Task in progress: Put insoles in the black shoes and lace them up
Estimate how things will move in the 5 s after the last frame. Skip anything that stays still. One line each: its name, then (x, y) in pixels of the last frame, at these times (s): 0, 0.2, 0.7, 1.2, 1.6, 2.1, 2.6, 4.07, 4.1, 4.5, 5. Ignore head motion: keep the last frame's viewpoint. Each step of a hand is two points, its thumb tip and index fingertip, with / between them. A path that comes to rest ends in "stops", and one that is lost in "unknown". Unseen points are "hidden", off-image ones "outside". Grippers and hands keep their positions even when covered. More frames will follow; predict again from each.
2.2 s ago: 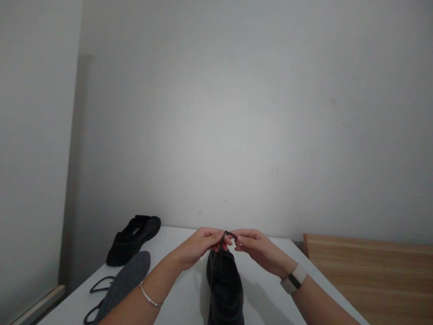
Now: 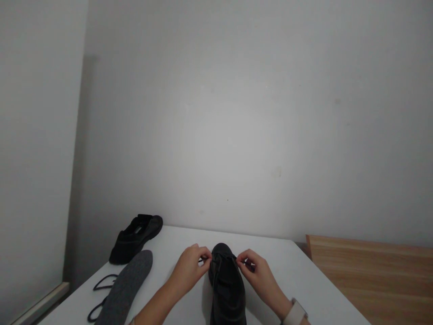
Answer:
black shoe: (227, 288) (227, 288) (227, 288) (229, 288) (228, 299) (226, 291) stops
black shoelace: (225, 257) (226, 258) (230, 259) (231, 258) (229, 257) (233, 252) (230, 258) (222, 262) (222, 262) (232, 255) (226, 254)
left hand: (208, 261)/(213, 263) (209, 260)/(214, 263) (215, 259)/(219, 261) (225, 265)/(224, 254) (221, 268)/(224, 265) (227, 230)/(229, 235) (218, 236)/(213, 243) (226, 252)/(225, 265) (227, 252)/(227, 264) (233, 254)/(231, 253) (204, 227)/(206, 227)
right hand: (238, 261)/(237, 264) (238, 261)/(237, 265) (240, 263)/(237, 266) (238, 265)/(232, 267) (238, 266)/(228, 265) (236, 231)/(233, 235) (243, 237)/(245, 239) (231, 259)/(235, 271) (231, 259)/(234, 271) (232, 251)/(231, 265) (256, 234)/(255, 226)

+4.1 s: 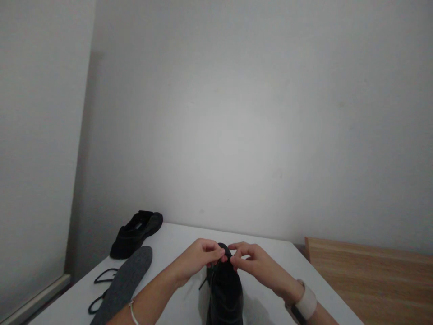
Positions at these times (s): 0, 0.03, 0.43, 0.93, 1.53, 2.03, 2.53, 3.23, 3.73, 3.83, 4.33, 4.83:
black shoelace: (221, 261) (221, 261) (232, 254) (226, 253) (229, 260) (231, 262) (229, 263) (229, 254) (229, 248) (228, 244) (230, 233) (227, 236)
left hand: (226, 251)/(224, 263) (227, 251)/(226, 263) (233, 253)/(231, 252) (205, 225)/(206, 226) (210, 261)/(212, 265) (214, 263)/(216, 268) (218, 265)/(222, 265) (219, 260)/(224, 263) (222, 232)/(223, 235) (228, 234)/(226, 237) (231, 232)/(230, 236) (231, 237)/(229, 240)
right hand: (231, 258)/(234, 270) (230, 257)/(233, 270) (232, 250)/(231, 264) (256, 234)/(255, 226) (244, 264)/(242, 264) (245, 265)/(240, 266) (242, 266)/(235, 266) (234, 264)/(226, 264) (234, 233)/(234, 237) (232, 232)/(232, 236) (230, 228)/(229, 228) (232, 237)/(232, 239)

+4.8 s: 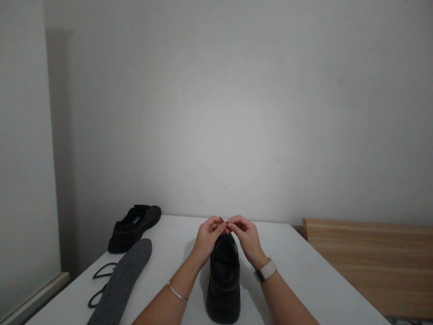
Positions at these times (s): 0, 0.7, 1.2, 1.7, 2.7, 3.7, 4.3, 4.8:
black shoelace: (223, 223) (224, 231) (225, 232) (223, 240) (227, 232) (225, 233) stops
left hand: (227, 224)/(226, 226) (223, 230)/(228, 229) (224, 234)/(222, 234) (214, 236)/(211, 235) (227, 240)/(228, 240) (230, 235)/(230, 239) (229, 239)/(229, 238) (223, 240)/(227, 236)
right hand: (229, 224)/(229, 225) (227, 229)/(223, 232) (237, 226)/(236, 229) (234, 230)/(236, 234) (237, 229)/(236, 229) (229, 236)/(228, 231) (230, 244)/(231, 248) (229, 235)/(228, 232)

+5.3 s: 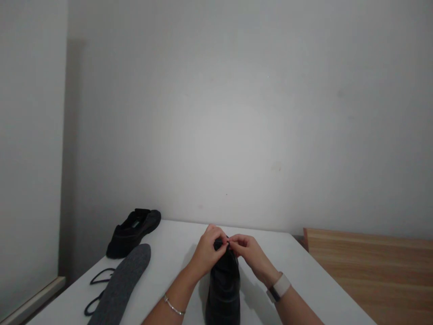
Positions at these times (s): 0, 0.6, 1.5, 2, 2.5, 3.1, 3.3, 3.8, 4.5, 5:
black shoe: (223, 284) (223, 284) (231, 271) (289, 252) (298, 258) (301, 268) stops
black shoe: (133, 232) (133, 232) (133, 232) (135, 229) (155, 238) (208, 261) (222, 267) (226, 291) stops
gray insole: (122, 283) (122, 283) (122, 283) (122, 283) (122, 283) (122, 283) (122, 283) (122, 283) (116, 294) (221, 245)
black shoelace: (228, 242) (228, 247) (230, 248) (284, 234) (293, 239) stops
left hand: (225, 244)/(226, 246) (226, 251)/(225, 246) (163, 229)/(164, 220) (131, 238)/(130, 232) unknown
right hand: (228, 241)/(226, 245) (233, 248)/(232, 247) (241, 305)/(237, 294) (301, 275)/(296, 267) (309, 268)/(302, 255) (230, 251)/(230, 240) (224, 239)/(222, 239) (231, 228)/(230, 234) (252, 263)/(250, 266) (213, 277)/(218, 255)

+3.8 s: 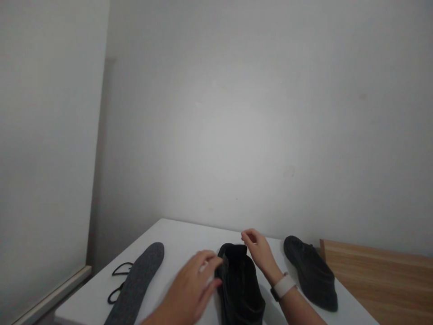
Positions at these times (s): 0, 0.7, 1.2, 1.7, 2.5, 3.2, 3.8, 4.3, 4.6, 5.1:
black shoe: (240, 285) (240, 285) (240, 285) (240, 285) (247, 300) (249, 303) (248, 303) (248, 302) (248, 300) (249, 304)
gray insole: (136, 283) (136, 286) (237, 247) (278, 268) (257, 285) (243, 280) (246, 282) (247, 284) (249, 284) hidden
left hand: (215, 280)/(219, 264) (135, 273)/(134, 255) (231, 288)/(236, 268) (242, 267)/(237, 247) (233, 247)/(230, 257) stops
right hand: (242, 234)/(241, 239) (266, 270)/(263, 274) (228, 279)/(232, 259) (264, 257)/(267, 256) (277, 294)/(280, 299) (245, 283)/(241, 279) (248, 274)/(244, 277) (246, 274)/(244, 280) (268, 290)/(253, 278) (250, 294)/(249, 292)

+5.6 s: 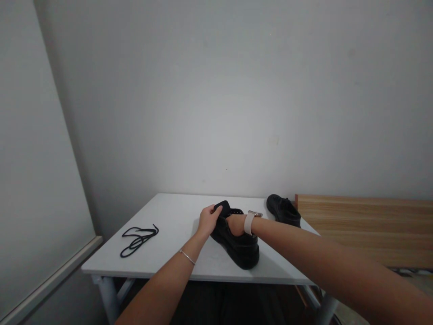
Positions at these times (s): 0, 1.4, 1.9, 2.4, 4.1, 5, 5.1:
black shoe: (236, 240) (227, 240) stops
black shoelace: (137, 239) (137, 239) (137, 239) (137, 239) (199, 225) (226, 197) (224, 193)
left hand: (223, 207)/(221, 215) (223, 201)/(223, 205) (227, 200)/(229, 204) (224, 203)/(226, 208) (203, 203)/(203, 204) (191, 201)/(191, 199) (184, 193)/(184, 191)
right hand: (233, 233)/(231, 237) (232, 246)/(230, 245) stops

